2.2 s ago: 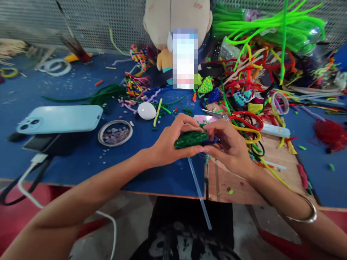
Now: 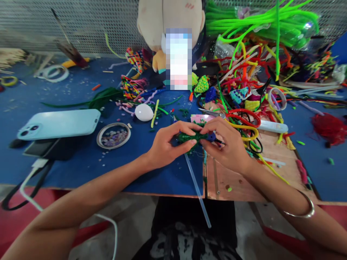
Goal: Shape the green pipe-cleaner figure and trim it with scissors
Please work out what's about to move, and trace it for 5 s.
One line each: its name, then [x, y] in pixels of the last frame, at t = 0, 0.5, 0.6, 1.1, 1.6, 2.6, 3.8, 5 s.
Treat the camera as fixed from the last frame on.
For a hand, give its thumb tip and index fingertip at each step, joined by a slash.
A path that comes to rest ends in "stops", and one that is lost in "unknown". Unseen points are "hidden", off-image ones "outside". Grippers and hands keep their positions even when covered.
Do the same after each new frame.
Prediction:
dark green pipe-cleaner figure: [192, 137] [192, 136] [192, 136] [193, 137] [193, 138] [198, 123] [195, 126] [196, 128]
left hand: [197, 142]/[195, 139] [198, 142]/[196, 133] [198, 141]/[199, 131] [198, 143]/[204, 134] [199, 143]/[203, 132] [202, 145]/[193, 112] [192, 134]/[192, 123] [201, 138]/[199, 119]
right hand: [203, 138]/[202, 137] [204, 137]/[199, 138] [204, 137]/[198, 138] [204, 138]/[200, 139] [204, 138]/[202, 139] [208, 126]/[210, 122] [203, 130]/[204, 127] [208, 131]/[208, 122]

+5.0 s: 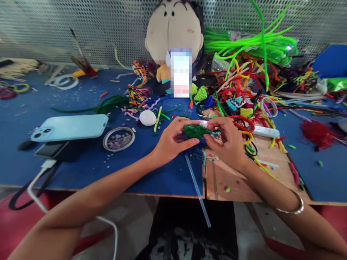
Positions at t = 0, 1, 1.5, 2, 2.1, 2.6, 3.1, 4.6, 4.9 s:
dark green pipe-cleaner figure: [196, 131] [194, 135] [193, 134] [191, 132] [190, 132] [190, 130] [191, 133] [201, 129] [204, 134]
left hand: [200, 141]/[199, 124] [197, 143]/[199, 133] [197, 141]/[198, 133] [194, 135]/[195, 128] [193, 134]/[194, 127] [194, 132]/[191, 126] [197, 137]/[197, 130] [192, 133]/[190, 132] [194, 138]/[193, 136]
right hand: [206, 134]/[207, 126] [201, 143]/[203, 134] [210, 137]/[209, 140] [227, 119]/[223, 132] [225, 117]/[223, 128] [204, 132]/[204, 123] [200, 136]/[199, 132] [197, 139]/[199, 123] [196, 140]/[196, 132]

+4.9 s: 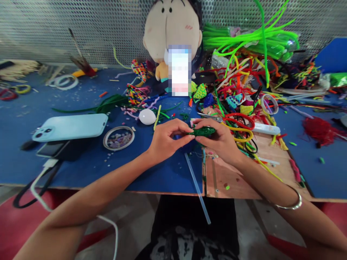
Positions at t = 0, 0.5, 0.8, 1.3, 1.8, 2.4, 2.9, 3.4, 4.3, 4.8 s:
dark green pipe-cleaner figure: [203, 132] [205, 134] [205, 133] [205, 133] [204, 132] [203, 133] [201, 133] [197, 137] stops
left hand: [194, 135]/[192, 134] [196, 137]/[193, 136] [198, 139]/[194, 134] [194, 139]/[193, 127] [193, 138]/[184, 130] [192, 141]/[188, 132] [193, 141]/[185, 135] [194, 143]/[190, 134] [192, 141]/[188, 136] [192, 141]/[188, 136]
right hand: [196, 137]/[196, 130] [195, 139]/[197, 134] [196, 138]/[198, 135] [196, 139]/[198, 135] [196, 138]/[199, 133] [198, 137]/[199, 135] [198, 139]/[200, 131] [197, 140]/[198, 137] stops

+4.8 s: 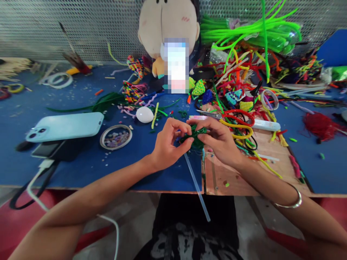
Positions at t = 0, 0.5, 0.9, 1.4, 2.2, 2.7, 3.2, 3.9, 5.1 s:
dark green pipe-cleaner figure: [196, 134] [195, 133] [196, 133] [196, 132] [197, 133] [198, 134] [197, 137] [197, 133] [185, 126]
left hand: [191, 139]/[185, 134] [191, 137]/[183, 131] [193, 137]/[183, 129] [192, 137]/[184, 128] [190, 137]/[186, 131] [192, 140]/[190, 131] [189, 141]/[184, 136] [188, 136]/[185, 133] [198, 138]/[192, 114]
right hand: [196, 135]/[198, 134] [197, 134]/[197, 130] [199, 129]/[200, 128] [202, 129]/[202, 126] [197, 138]/[197, 130] [199, 137]/[196, 135] [196, 141]/[194, 139] [197, 137]/[193, 133] [200, 132]/[197, 131]

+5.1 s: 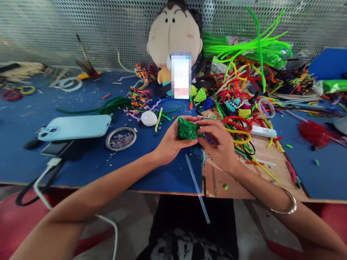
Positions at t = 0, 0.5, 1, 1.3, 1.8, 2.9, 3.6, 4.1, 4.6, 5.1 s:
dark green pipe-cleaner figure: [188, 130] [184, 126] [169, 113] [168, 113] [165, 113] [163, 113] [168, 115] [173, 122] stops
red and yellow handled scissors: [226, 123] [226, 123] [226, 123] [226, 123] [226, 123] [226, 123] [226, 123] [223, 123] [220, 116] [211, 126]
left hand: [200, 141]/[194, 120] [191, 134]/[190, 119] [181, 117]/[174, 108] [182, 120]/[172, 105] [177, 118]/[165, 104] [176, 118]/[163, 104] [181, 121]/[168, 107] [187, 131]/[176, 114] stops

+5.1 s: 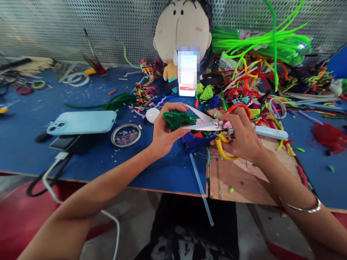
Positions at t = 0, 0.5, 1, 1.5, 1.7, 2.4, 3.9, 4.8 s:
dark green pipe-cleaner figure: [178, 120] [180, 121] [192, 133] [193, 136] [195, 135] [189, 127] [191, 128] [195, 136]
red and yellow handled scissors: [220, 126] [231, 116] [229, 123] stops
left hand: [192, 129]/[183, 111] [192, 127]/[184, 113] [199, 136]/[198, 127] [202, 140]/[202, 130] [201, 139]/[200, 129] [200, 132]/[194, 123] [201, 133]/[195, 125] [203, 141]/[202, 131]
right hand: [213, 136]/[214, 119] [229, 125]/[228, 113] [210, 135]/[206, 127] [210, 136]/[207, 139] [216, 133]/[214, 138] [216, 136]/[211, 138] [232, 124]/[227, 136] [210, 137]/[207, 140]

